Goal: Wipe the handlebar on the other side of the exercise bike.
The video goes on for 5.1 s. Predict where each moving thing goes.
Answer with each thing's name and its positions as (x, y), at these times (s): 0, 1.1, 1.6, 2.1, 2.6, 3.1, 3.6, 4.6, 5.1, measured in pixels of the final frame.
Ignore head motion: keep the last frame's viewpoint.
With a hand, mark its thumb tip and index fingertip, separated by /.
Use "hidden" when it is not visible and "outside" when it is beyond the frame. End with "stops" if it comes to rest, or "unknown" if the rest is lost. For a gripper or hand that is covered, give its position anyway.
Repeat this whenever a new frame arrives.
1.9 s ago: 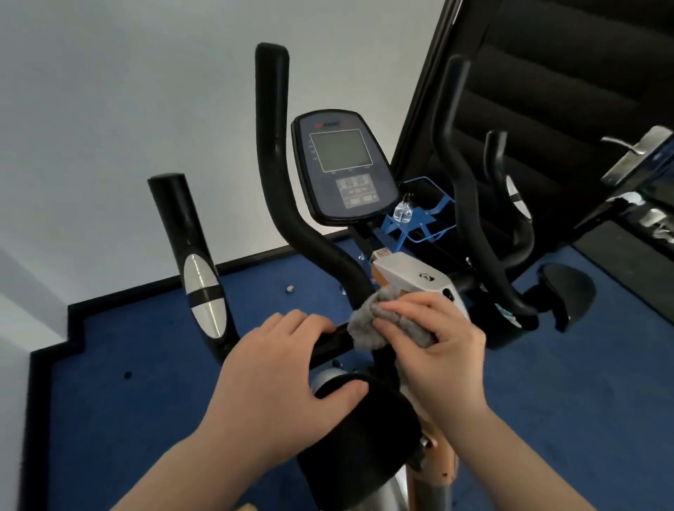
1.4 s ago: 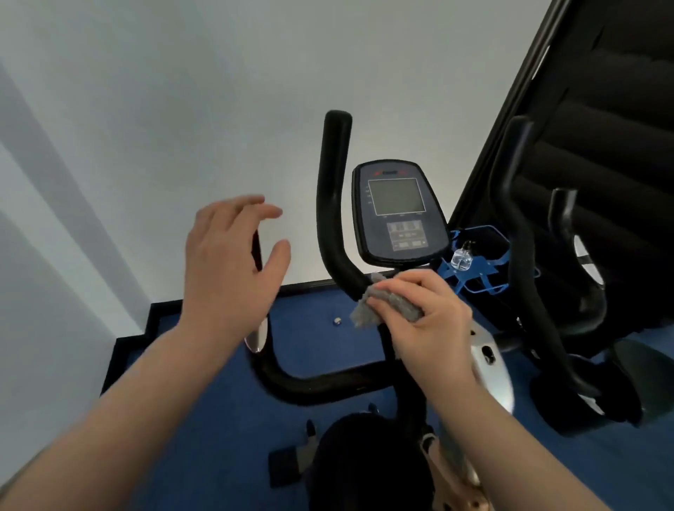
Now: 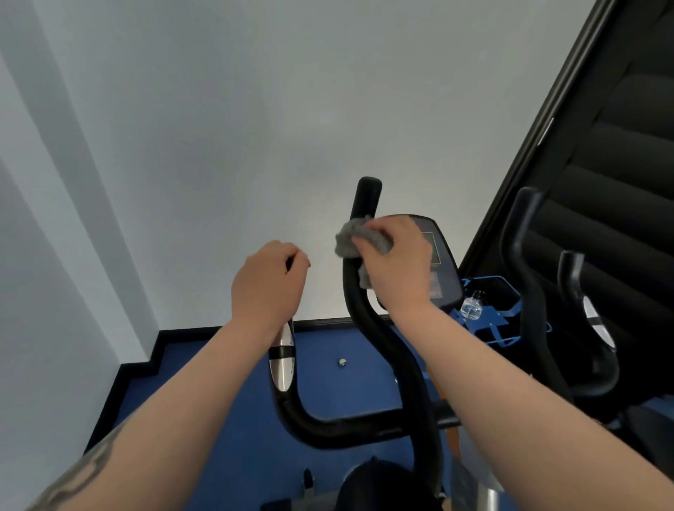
gray cleaning rag: (359, 242) (384, 216) (374, 253) (369, 261) (339, 258) (368, 320) (435, 435) (460, 402) (437, 403)
left hand: (298, 251)/(307, 265) (298, 270)/(307, 252) (301, 269)/(308, 253) (301, 270)/(307, 253) (300, 271)/(306, 252) (328, 303)/(325, 270) (395, 398)/(405, 382) (399, 409)/(397, 406) (398, 406)/(397, 408)
right hand: (356, 240)/(359, 234) (385, 200)/(382, 202) (376, 233)/(374, 251) (370, 246)/(371, 252) (345, 255)/(337, 261) (373, 337)/(362, 327) (426, 459)/(416, 440) (461, 382)/(471, 370) (433, 393)/(421, 385)

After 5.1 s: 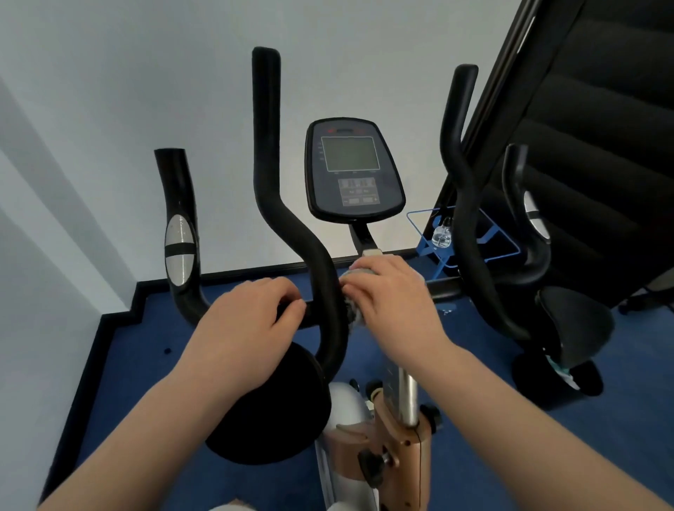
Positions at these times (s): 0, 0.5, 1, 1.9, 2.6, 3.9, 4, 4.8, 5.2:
gray cleaning rag: (353, 295) (354, 302) (362, 301) (371, 294) (288, 301) (180, 289) (175, 269) (156, 152) (169, 170)
left hand: (301, 293)/(305, 298) (299, 294)/(303, 299) (299, 295)/(305, 298) (301, 298)/(305, 299) (246, 358)/(221, 281) (149, 275)/(168, 226) (145, 259)/(171, 219) (128, 155)/(144, 128) (127, 165)/(152, 137)
right hand: (347, 284)/(339, 281) (351, 309)/(341, 283) (363, 306)/(352, 288) (371, 308)/(357, 287) (315, 341)/(291, 310) (154, 290)/(176, 282) (151, 259)/(175, 264) (160, 157)/(149, 131) (170, 167)/(162, 161)

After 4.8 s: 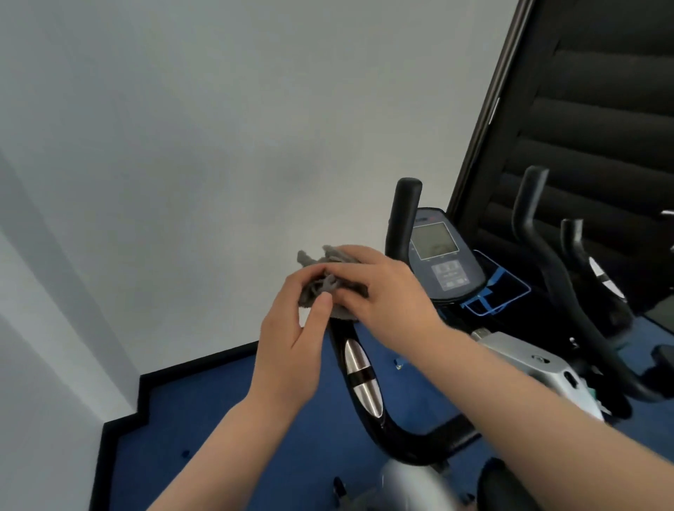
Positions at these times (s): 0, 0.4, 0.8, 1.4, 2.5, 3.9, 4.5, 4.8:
gray cleaning rag: (327, 282) (342, 298) (347, 323) (369, 371) (441, 443) (333, 287) outside outside
left hand: (325, 295)/(334, 267) (326, 305)/(332, 271) (329, 323)/(325, 277) (350, 372)/(354, 329) (385, 423)/(368, 373) (321, 356)/(327, 313) outside outside
right hand: (334, 287)/(318, 262) (343, 295)/(332, 289) (341, 313)/(338, 327) (346, 377)/(360, 390) (442, 450)/(450, 438) (338, 296)/(332, 267) outside unknown

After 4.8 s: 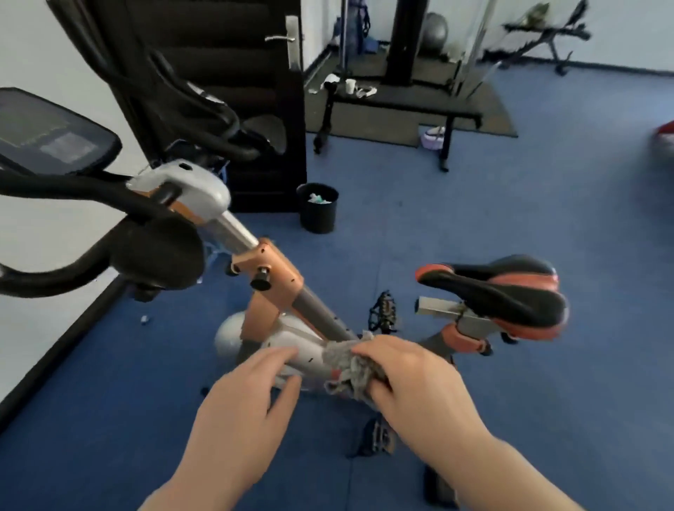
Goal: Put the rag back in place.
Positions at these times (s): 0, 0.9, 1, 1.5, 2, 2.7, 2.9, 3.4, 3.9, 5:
gray cleaning rag: (352, 370) outside outside outside outside (579, 139) (535, 129) (473, 97) (392, 95) (246, 83)
left hand: (301, 372)/(306, 342) outside outside outside outside (567, 143)/(548, 141) (525, 133)/(507, 133) (466, 97)/(451, 99) (381, 98)/(368, 101) (239, 97)/(230, 101)
right hand: (370, 375)/(344, 343) outside outside outside outside (584, 138)/(573, 135) (540, 128)/(528, 126) (476, 95)/(466, 94) (394, 92)/(384, 92) (248, 81)/(233, 78)

